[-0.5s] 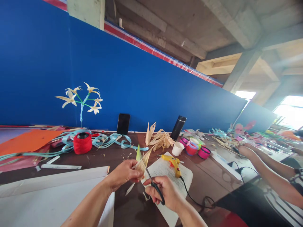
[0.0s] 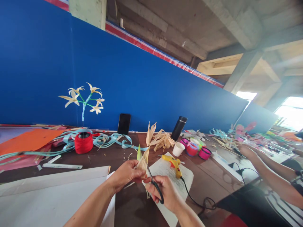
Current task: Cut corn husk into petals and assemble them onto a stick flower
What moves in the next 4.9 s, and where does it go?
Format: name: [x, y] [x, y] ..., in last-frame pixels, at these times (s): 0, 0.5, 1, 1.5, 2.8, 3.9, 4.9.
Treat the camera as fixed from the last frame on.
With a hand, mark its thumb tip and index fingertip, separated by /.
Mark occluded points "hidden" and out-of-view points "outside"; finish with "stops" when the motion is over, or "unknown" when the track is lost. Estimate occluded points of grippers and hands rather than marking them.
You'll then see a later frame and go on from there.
black-handled scissors: [154, 183] [154, 183] [155, 184] [156, 182] [156, 186] [147, 173] [145, 170]
tan corn husk piece: [143, 162] [143, 162] [144, 163] [147, 159] [139, 156] [131, 149] [132, 148]
left hand: [147, 171]/[145, 171] [147, 173]/[145, 172] [147, 173]/[145, 172] [143, 166]/[142, 167] [140, 163]/[139, 166] [134, 155]/[133, 158] [134, 157]/[135, 156]
right hand: [148, 184]/[146, 186] [148, 184]/[146, 185] [148, 185]/[146, 185] [148, 184]/[147, 183] [151, 194]/[149, 190] [142, 177]/[139, 178] [143, 175]/[138, 176]

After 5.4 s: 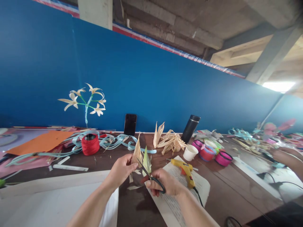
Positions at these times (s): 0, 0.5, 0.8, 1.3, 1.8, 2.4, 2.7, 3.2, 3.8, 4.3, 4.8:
right hand: [147, 184]/[144, 185] [148, 184]/[145, 186] [148, 184]/[145, 185] [148, 183]/[145, 184] [147, 182]/[145, 183] [147, 181]/[145, 184] [147, 181]/[146, 183] [147, 182]/[145, 183] [146, 181]/[152, 188] [146, 182]/[146, 185] [146, 183]/[147, 185]

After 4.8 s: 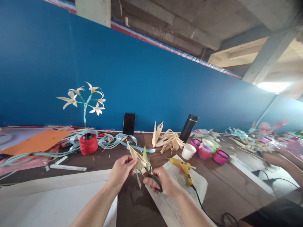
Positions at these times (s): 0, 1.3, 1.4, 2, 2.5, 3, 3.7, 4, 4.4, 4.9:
black-handled scissors: [150, 175] [150, 174] [150, 175] [149, 174] [150, 175] [153, 176] [166, 160] [167, 161] [164, 162] [154, 177]
left hand: [138, 158]/[137, 163] [141, 160]/[139, 163] [141, 160]/[140, 163] [143, 162]/[141, 166] [143, 162]/[141, 166] [139, 159]/[138, 162] [138, 158]/[138, 160] [137, 157]/[137, 158] [133, 154]/[133, 154] [132, 154]/[132, 154]
right hand: [145, 182]/[146, 184] [144, 179]/[146, 183] [144, 180]/[147, 184] [145, 178]/[148, 185] [145, 177]/[150, 185] [146, 182]/[146, 183] [159, 159]/[159, 154] [160, 160]/[161, 153] [161, 165]/[163, 158] [152, 180]/[146, 178]

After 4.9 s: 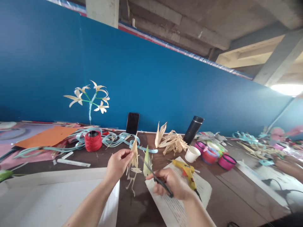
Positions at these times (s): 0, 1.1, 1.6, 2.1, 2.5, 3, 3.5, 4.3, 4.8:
black-handled scissors: [156, 178] [156, 177] [157, 178] [157, 177] [157, 178] [157, 177] [156, 176] [173, 162] [167, 165]
tan corn husk piece: [134, 154] [139, 160] [140, 160] [141, 161] [141, 161] [141, 161] [140, 161] [123, 146] [133, 152]
left hand: [134, 154]/[134, 153] [139, 158]/[139, 160] [141, 159]/[141, 162] [141, 159]/[141, 162] [141, 159]/[142, 161] [141, 159]/[141, 162] [140, 159]/[141, 160] [124, 147]/[123, 147] [134, 153]/[131, 150]
right hand: [154, 181]/[148, 179] [151, 185]/[150, 183] [151, 184]/[155, 187] [152, 185]/[154, 187] [152, 184]/[152, 186] [151, 185]/[151, 184] [151, 185]/[152, 186] [167, 159]/[164, 155] [159, 164]/[159, 157]

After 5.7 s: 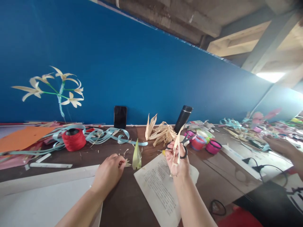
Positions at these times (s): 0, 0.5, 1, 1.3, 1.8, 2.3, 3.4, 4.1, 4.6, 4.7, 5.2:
black-handled scissors: [179, 149] [176, 149] [175, 150] [175, 149] stops
tan corn husk piece: [177, 144] [174, 145] [172, 144] [171, 144] [171, 144] [170, 144] stops
left hand: [124, 162]/[125, 165] [122, 164]/[122, 167] [118, 160]/[120, 159] [120, 166]/[121, 170] [120, 162]/[121, 166] [121, 164]/[122, 167] [121, 169]/[121, 174] [114, 154]/[114, 159] [127, 172]/[128, 173] [127, 173]/[128, 174] [132, 166]/[130, 167]
right hand: [179, 143]/[178, 141] [175, 143]/[173, 142] [173, 143]/[171, 141] [172, 144]/[171, 143] [172, 144]/[170, 142] [171, 144]/[170, 143] [171, 144]/[169, 142] [171, 144]/[168, 142] [170, 145]/[169, 144] stops

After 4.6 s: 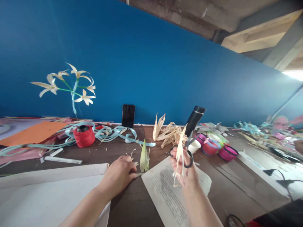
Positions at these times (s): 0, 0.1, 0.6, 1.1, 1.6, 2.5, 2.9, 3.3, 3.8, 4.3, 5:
black-handled scissors: [185, 153] [185, 153] [185, 153] [184, 153] [162, 160] [159, 161] [148, 175] [148, 178] [147, 174] [150, 174] [150, 172]
tan corn husk piece: [180, 148] [180, 148] [179, 148] [179, 148] [152, 155] [141, 153] [131, 145] [125, 142] [127, 145] [132, 148] [133, 148]
left hand: [135, 173]/[135, 174] [134, 174]/[135, 175] [139, 167]/[138, 168] [145, 168]/[146, 171] [149, 162]/[148, 165] [141, 157]/[138, 162] [131, 149]/[130, 154] [127, 146]/[127, 150] [132, 150]/[130, 154] [136, 152]/[134, 156] [136, 152]/[135, 157]
right hand: [182, 148]/[180, 147] [181, 149]/[180, 148] [180, 150]/[179, 148] [180, 149]/[178, 144] [153, 160]/[156, 151] [150, 161]/[153, 152] [143, 184]/[138, 174] [140, 186]/[138, 182] [140, 180]/[139, 176] [143, 178]/[141, 177] [142, 177]/[140, 174]

